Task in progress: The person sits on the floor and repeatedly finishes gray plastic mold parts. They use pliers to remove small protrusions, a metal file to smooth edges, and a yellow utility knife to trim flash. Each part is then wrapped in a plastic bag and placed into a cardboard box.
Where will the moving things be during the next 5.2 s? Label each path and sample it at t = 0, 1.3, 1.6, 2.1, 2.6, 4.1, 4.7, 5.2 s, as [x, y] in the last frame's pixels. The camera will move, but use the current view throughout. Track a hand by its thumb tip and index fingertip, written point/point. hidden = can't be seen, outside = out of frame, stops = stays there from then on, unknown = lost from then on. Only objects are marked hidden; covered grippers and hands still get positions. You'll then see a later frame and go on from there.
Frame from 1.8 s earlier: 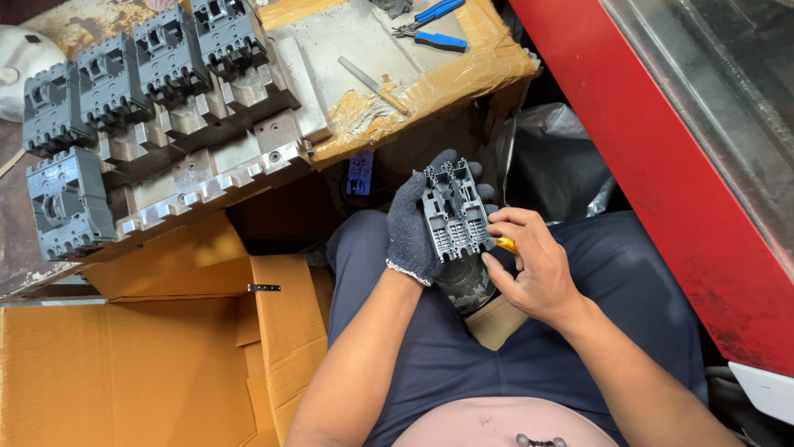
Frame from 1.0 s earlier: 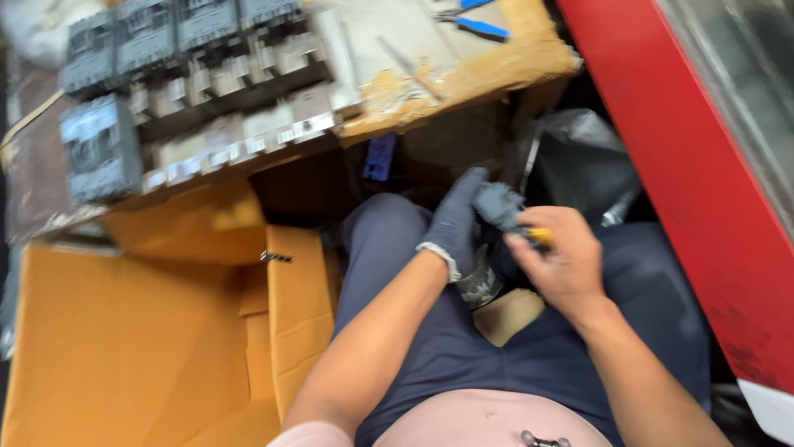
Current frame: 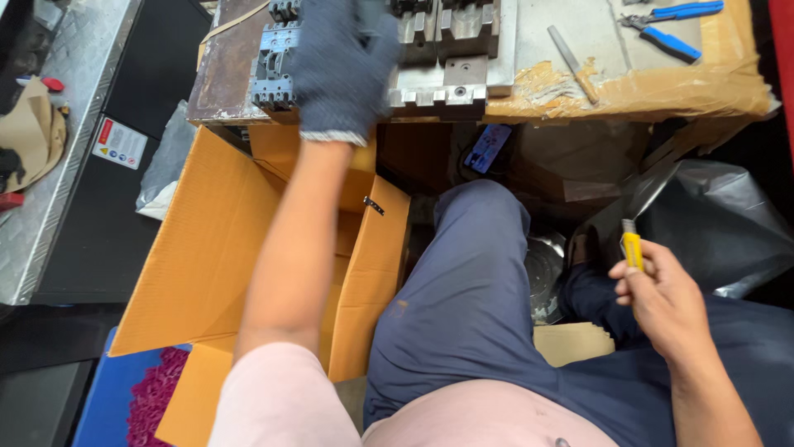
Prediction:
gray plastic molded housing: [370, 25] [357, 54] [381, 72] stops
gray plastic molded housing: outside outside outside [564, 108] [649, 282] hidden [644, 196] [631, 304]
yellow utility knife: [633, 250] [631, 247] [620, 247] [627, 235] [686, 257] [631, 58] stops
clear plastic bag: hidden hidden hidden hidden hidden [648, 218] [680, 254] [670, 310]
left hand: [387, 28]/[368, 11] [417, 27]/outside outside [524, 24]/[498, 2] [658, 193]/[664, 150] [630, 307]/[641, 290] [613, 202]/[671, 191] [619, 295]/[673, 295]
right hand: [629, 267]/[624, 244] [623, 269]/[627, 241] [615, 266]/[618, 246] [621, 254]/[626, 238] [684, 265]/[687, 248] [675, 204]/[673, 204] [690, 274]/[685, 272] [673, 292]/[660, 291]

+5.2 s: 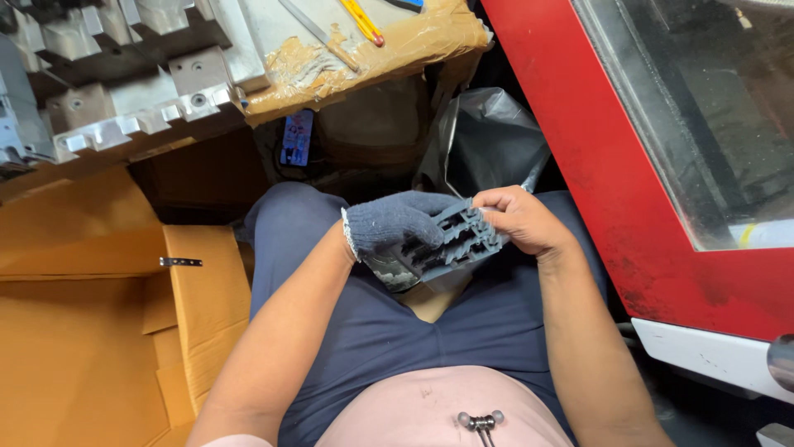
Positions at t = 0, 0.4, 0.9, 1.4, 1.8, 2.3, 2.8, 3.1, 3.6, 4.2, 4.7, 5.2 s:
gray plastic molded housing: [449, 242] [416, 181] [397, 165] [401, 163] [387, 163] [417, 184] [432, 205] [423, 189] [418, 182] [416, 171] [417, 175] [425, 189]
clear plastic bag: [478, 230] [462, 182] [432, 202] [461, 178] [447, 175] [464, 138] [486, 161] [485, 160] [474, 156] [472, 159] [463, 169] [447, 171]
left hand: [437, 241]/[474, 219] [398, 176]/[423, 157] [382, 156]/[394, 145] [386, 160]/[400, 144] [376, 160]/[379, 147] [394, 183]/[402, 175] [404, 201]/[419, 185] [397, 189]/[410, 177] [402, 188]/[407, 169] [391, 173]/[400, 158] [403, 186]/[402, 139] [425, 204]/[417, 153]
right hand: [474, 214]/[465, 217] [512, 166]/[468, 166] [439, 189]/[435, 192] [485, 161]/[461, 171] [451, 176]/[442, 182] [472, 164]/[459, 180] [510, 158]/[495, 172] [508, 156]/[492, 165] [498, 156]/[482, 156] [479, 162]/[461, 156] [458, 177]/[437, 202] [455, 180]/[465, 192]

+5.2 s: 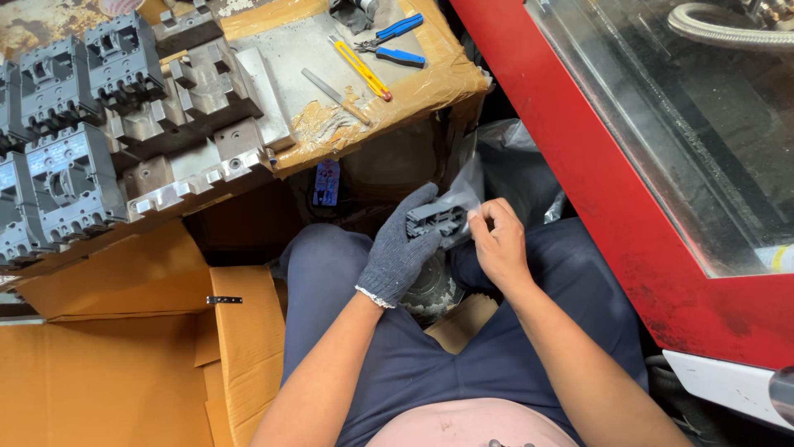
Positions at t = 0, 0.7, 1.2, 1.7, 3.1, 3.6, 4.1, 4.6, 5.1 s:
gray plastic molded housing: [437, 223] [460, 222] [449, 268] [476, 216] [248, 279] [257, 278] [270, 268] [270, 268] hidden
clear plastic bag: [459, 205] [459, 222] [447, 259] [477, 235] [248, 279] [257, 278] [270, 268] [270, 268] hidden
left hand: [438, 237]/[430, 190] [461, 246]/[458, 209] [424, 211]/[437, 202] [435, 241]/[433, 216] [235, 306]/[238, 303] [246, 307]/[216, 298] [277, 288]/[238, 290] [287, 288]/[258, 282] [197, 292]/[186, 289]
right hand: [468, 212]/[479, 223] [482, 217]/[490, 225] [463, 218]/[430, 236] [467, 240]/[445, 227] [462, 249]/[468, 232] [451, 264]/[456, 242] [473, 256]/[479, 242] [444, 270]/[447, 251] [472, 244]/[472, 225]

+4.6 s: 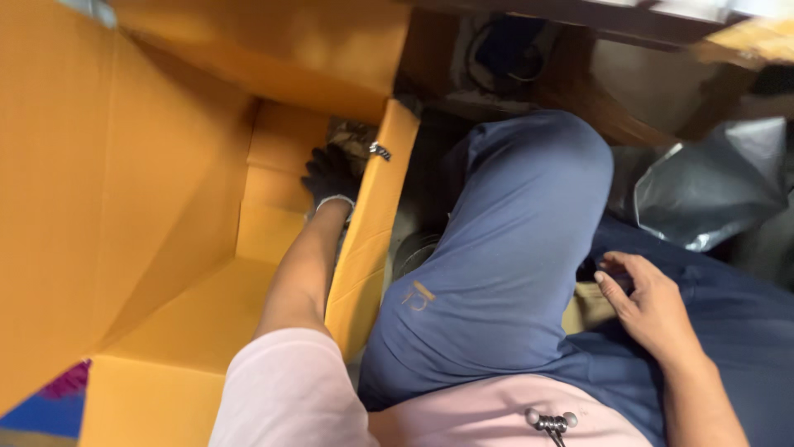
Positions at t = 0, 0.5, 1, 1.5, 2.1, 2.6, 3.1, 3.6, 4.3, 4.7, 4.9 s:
left hand: [357, 168]/[327, 142] [310, 130]/[291, 116] [651, 303]/[636, 294] [608, 294]/[595, 289] [593, 285]/[578, 280] [611, 304]/[594, 301] [597, 287]/[579, 282] [587, 275]/[569, 269] [593, 272]/[572, 265] [598, 273]/[577, 264] [628, 283]/[604, 272]
right hand: [599, 275]/[607, 256] [663, 274]/[672, 254] [686, 214]/[694, 204] [679, 227]/[684, 210] [680, 230]/[688, 211] [660, 211]/[667, 194] [640, 222]/[647, 202] [609, 233]/[612, 210] [602, 237]/[604, 214] [613, 242]/[615, 219] [741, 358]/[708, 306]

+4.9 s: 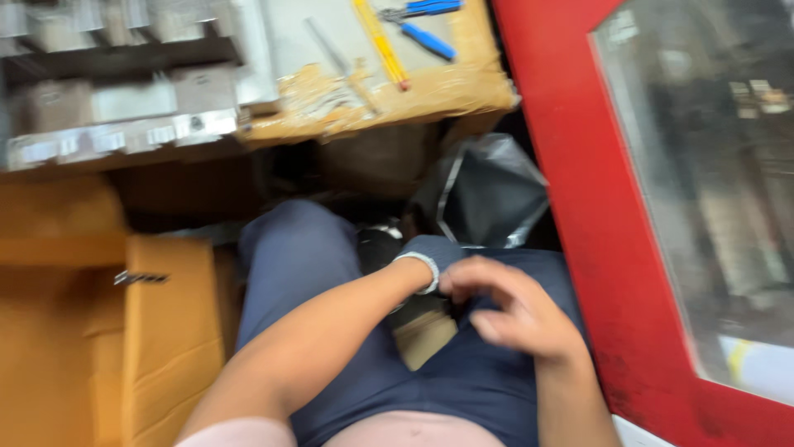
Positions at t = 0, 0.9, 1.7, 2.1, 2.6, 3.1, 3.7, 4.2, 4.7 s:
gray plastic molded housing: hidden hidden hidden hidden outside [785, 100] hidden hidden [424, 183]
red sliding machine door with window: [676, 211] outside outside outside outside outside outside [636, 186] [636, 186]
left hand: [465, 274]/[451, 271] [709, 204]/[745, 108] outside outside outside outside [789, 258]/outside [643, 341]/[670, 240] [440, 179]/[437, 133]
right hand: [484, 328]/[456, 288] outside/[715, 289] outside outside outside [762, 135]/[740, 136] [478, 276]/[488, 264] [493, 271]/[502, 250] [466, 82]/[479, 44]

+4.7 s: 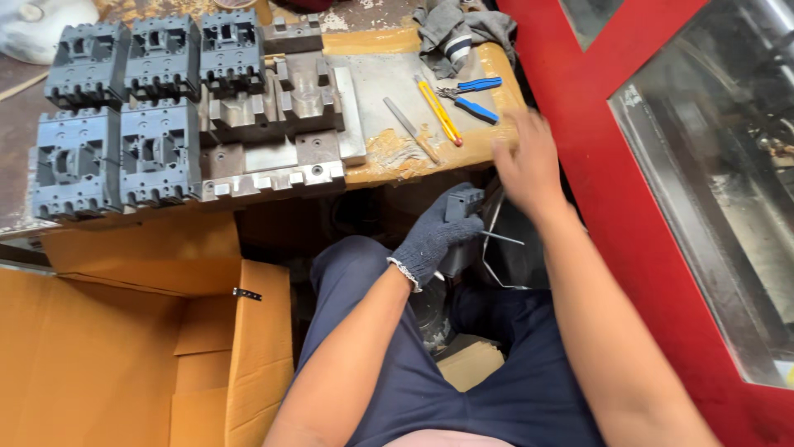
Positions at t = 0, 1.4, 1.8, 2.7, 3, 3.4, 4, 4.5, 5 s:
gray plastic molded housing: [462, 230] [441, 235] [453, 235] [483, 308] [506, 283] [448, 234] [461, 240] [446, 228] [464, 248]
blue-handled pliers: [469, 96] [477, 277] [480, 286] [504, 241] [538, 245] [492, 271] [482, 295] [510, 259] [516, 234]
left hand: [477, 225]/[471, 187] [428, 216]/[453, 187] [467, 255]/[466, 202] [485, 262]/[504, 260] [491, 299]/[498, 239] [444, 232]/[460, 184] [470, 265]/[472, 202] [448, 224]/[455, 180] [473, 226]/[479, 214]
right hand: [495, 146]/[505, 118] [469, 294]/[489, 261] [470, 299]/[487, 270] [515, 255]/[513, 238] [546, 242]/[536, 242] [481, 282]/[489, 257] [471, 302]/[478, 271] [514, 259]/[494, 251] [513, 239]/[516, 220]

